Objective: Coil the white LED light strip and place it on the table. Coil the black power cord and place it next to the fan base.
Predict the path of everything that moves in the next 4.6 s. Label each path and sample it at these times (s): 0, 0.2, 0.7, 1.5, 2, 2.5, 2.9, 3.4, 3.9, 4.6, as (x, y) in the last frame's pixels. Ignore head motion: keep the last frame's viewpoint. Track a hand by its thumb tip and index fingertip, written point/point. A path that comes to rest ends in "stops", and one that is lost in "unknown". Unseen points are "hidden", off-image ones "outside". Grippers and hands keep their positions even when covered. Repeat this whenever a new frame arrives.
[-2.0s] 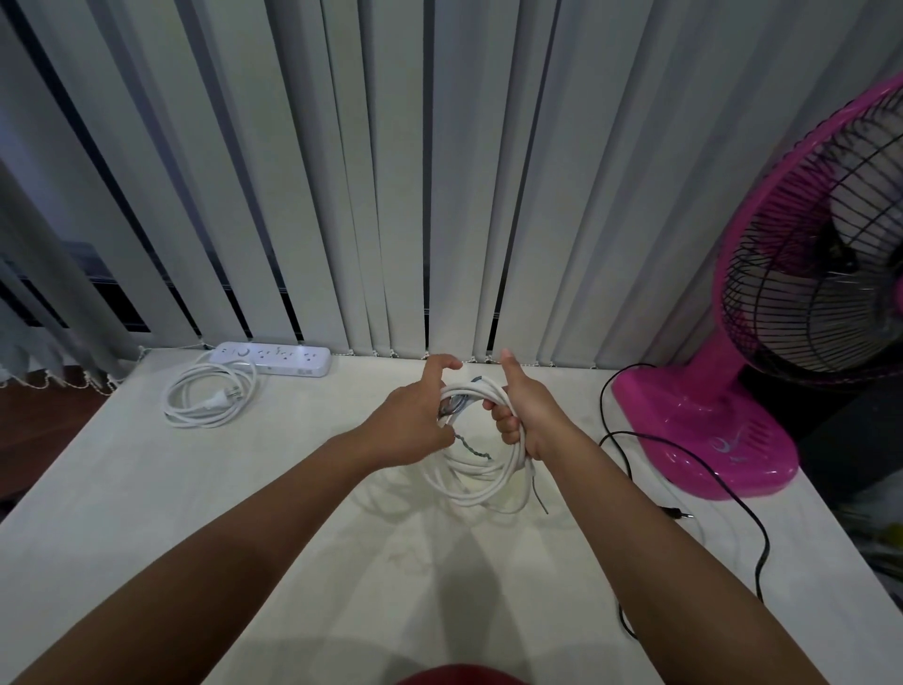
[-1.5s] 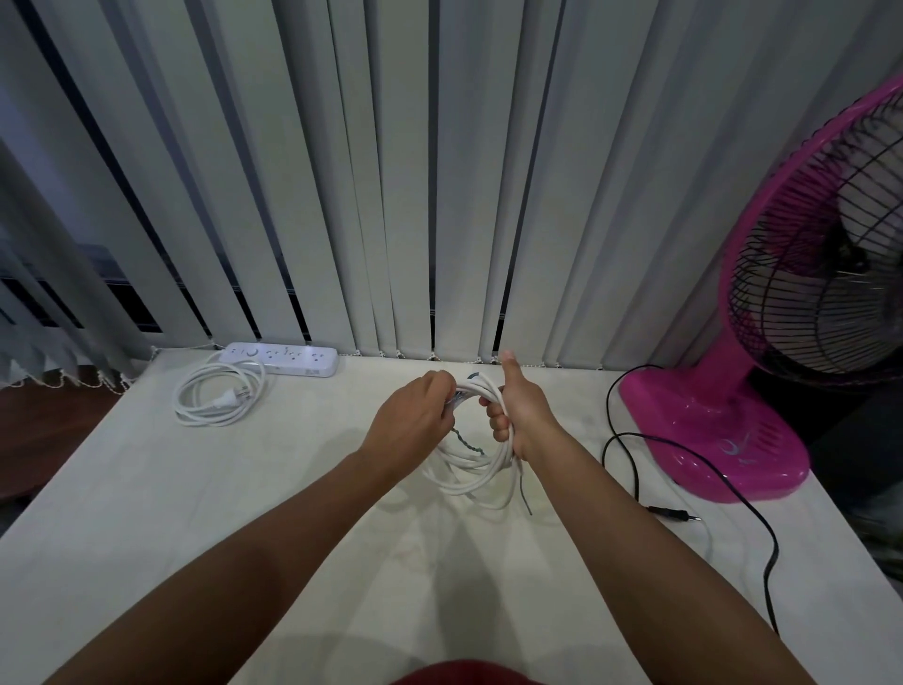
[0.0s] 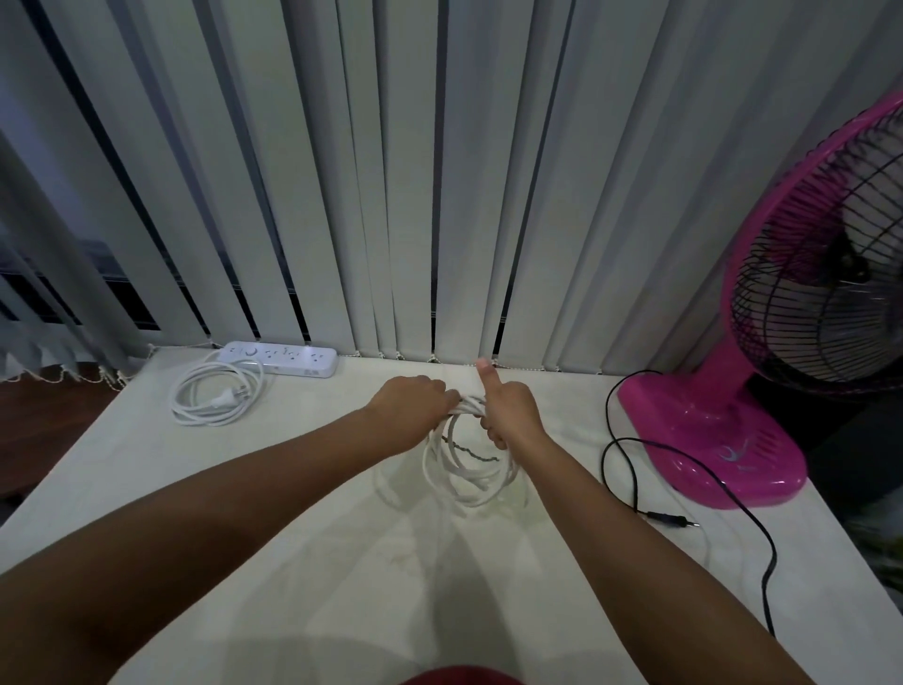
white coiled cable: (468, 452) (484, 444) (475, 428) (419, 387) stops
black power cord: (689, 493) (689, 493) (689, 493) (689, 493) (689, 493) (689, 493) (689, 493) (686, 535) (663, 511) (621, 449)
left hand: (429, 400)/(442, 396) (382, 419)/(423, 425) (443, 385)/(462, 401) (397, 395)/(388, 394) (394, 379)/(391, 395) (398, 377)/(360, 370) (555, 469)/(565, 462) (608, 500)/(611, 495) (582, 447)/(577, 455) (587, 452)/(583, 448)
right hand: (480, 354)/(487, 410) (508, 355)/(502, 407) (518, 367)/(494, 401) (446, 391)/(453, 382) (444, 379)/(445, 375) (484, 388)/(483, 377) (619, 482)/(608, 465) (649, 526)/(631, 508) (675, 428)/(673, 434) (771, 261)/(754, 245)

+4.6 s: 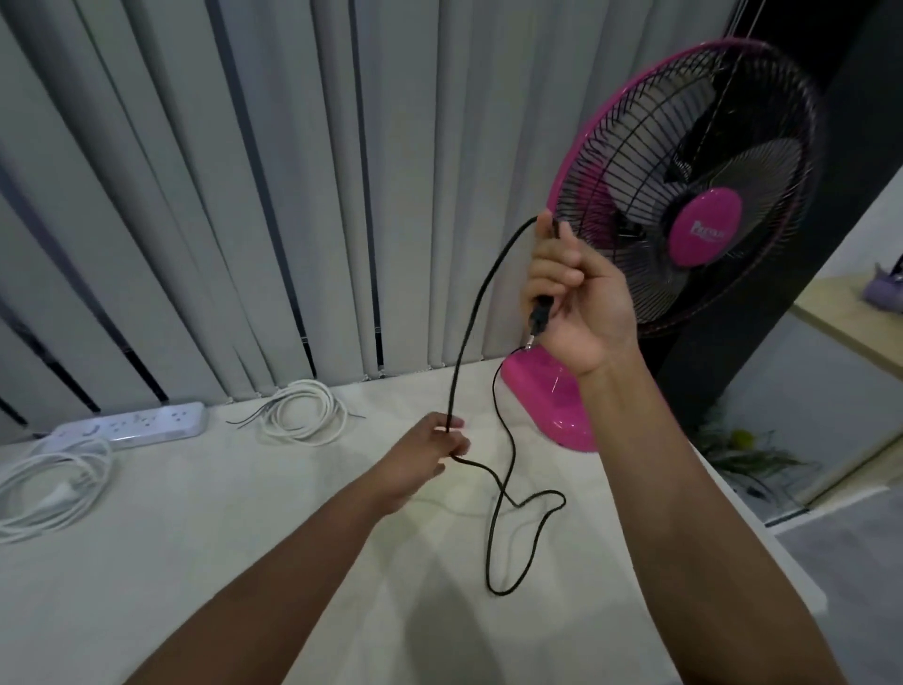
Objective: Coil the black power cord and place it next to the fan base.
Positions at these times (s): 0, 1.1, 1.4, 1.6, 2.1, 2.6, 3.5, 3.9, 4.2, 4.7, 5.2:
black power cord: (487, 424) (405, 441) (408, 450) (412, 454) (470, 377) (480, 395) (467, 411) (466, 396) (465, 402) (479, 320) (510, 321)
left hand: (466, 435)/(463, 432) (397, 368)/(357, 372) (402, 354)/(364, 383) (410, 352)/(378, 387) (440, 461)/(435, 489) (456, 392)/(459, 386) (433, 354)/(425, 371) (435, 350)/(429, 400) (424, 349)/(426, 401) (441, 350)/(469, 390) (473, 406)/(490, 404)
right hand: (553, 234)/(534, 223) (421, 370)/(403, 392) (415, 388)/(400, 422) (425, 387)/(418, 406) (517, 286)/(509, 295) (470, 347)/(475, 365) (460, 357)/(467, 390) (466, 343)/(472, 372) (462, 353)/(476, 373) (514, 256)/(516, 271) (489, 337)/(499, 347)

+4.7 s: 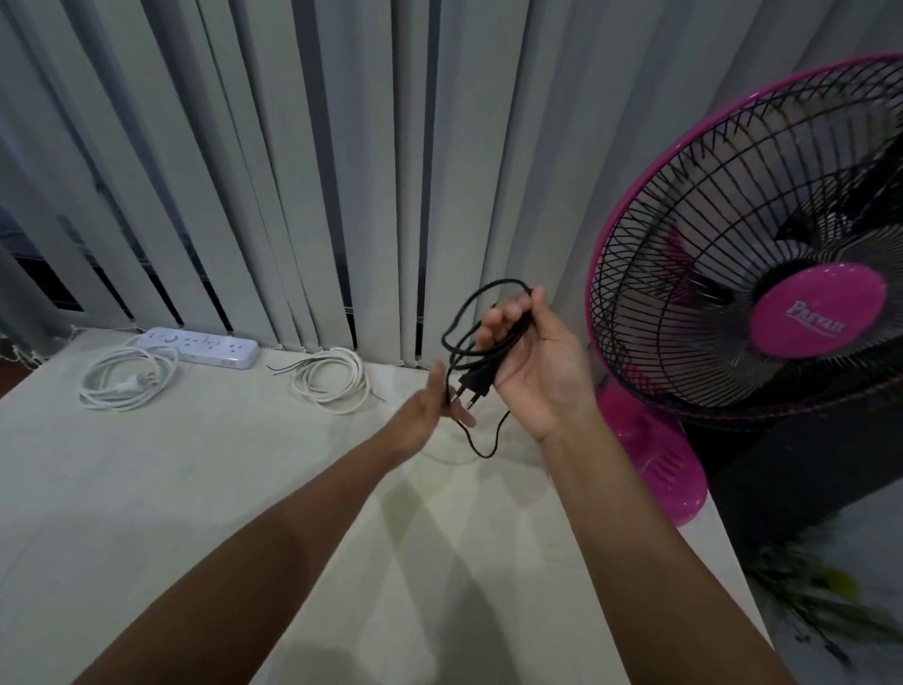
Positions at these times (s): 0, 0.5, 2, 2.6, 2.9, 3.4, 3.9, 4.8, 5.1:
black power cord: (480, 346) (545, 354) (584, 347) (563, 379) (557, 385) (552, 387) stops
left hand: (446, 364)/(465, 415) (479, 431)/(500, 433) (523, 408)/(522, 419) (540, 360)/(548, 379) (561, 377)/(553, 391) (552, 380)/(551, 392) (536, 372)/(542, 372) (545, 364)/(543, 376) (545, 367)/(553, 377)
right hand: (532, 286)/(521, 306) (511, 364)/(522, 378) (549, 329)/(548, 341) (541, 394)/(543, 389) (528, 402)/(532, 397) (553, 396)/(555, 405) (561, 398)/(575, 395) (553, 379)/(549, 383) (556, 378)/(554, 378)

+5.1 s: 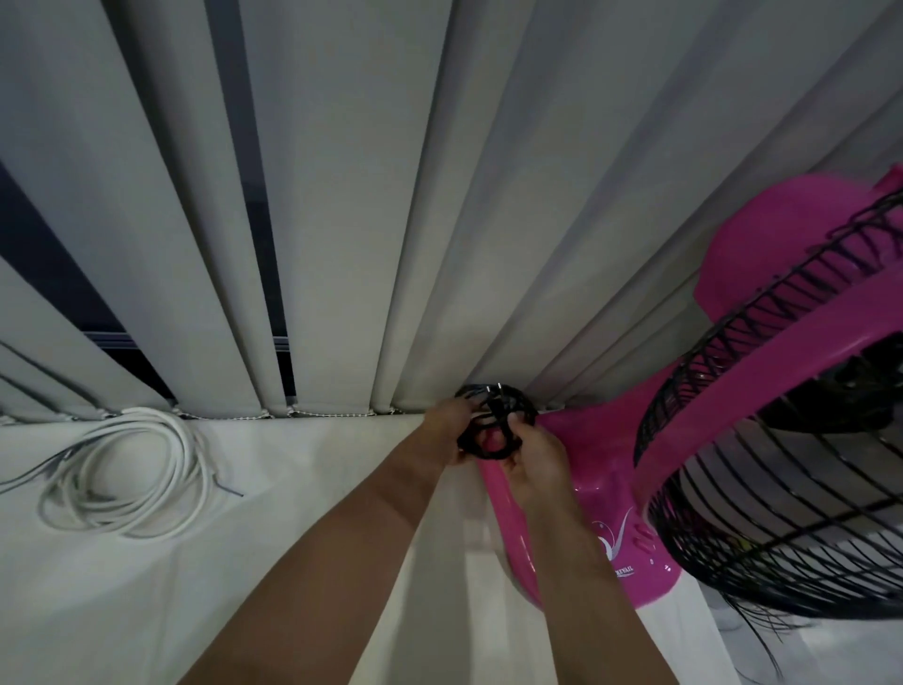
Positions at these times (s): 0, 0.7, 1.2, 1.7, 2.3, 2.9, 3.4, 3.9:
black power cord: (492, 421) (473, 414) (471, 411) (463, 414) (461, 416) stops
left hand: (485, 402)/(496, 411) (470, 383)/(475, 405) (462, 400)/(458, 416) (445, 414)/(447, 415) (443, 418)/(439, 421) (455, 426)/(422, 409) (450, 450)/(425, 403) (449, 453)/(427, 407)
right hand: (503, 421)/(497, 416) (486, 402)/(476, 397) (486, 405)/(500, 401) (487, 400)/(487, 391) (482, 400)/(493, 403) (480, 415)/(495, 400) (482, 437)/(483, 398) (479, 435)/(484, 395)

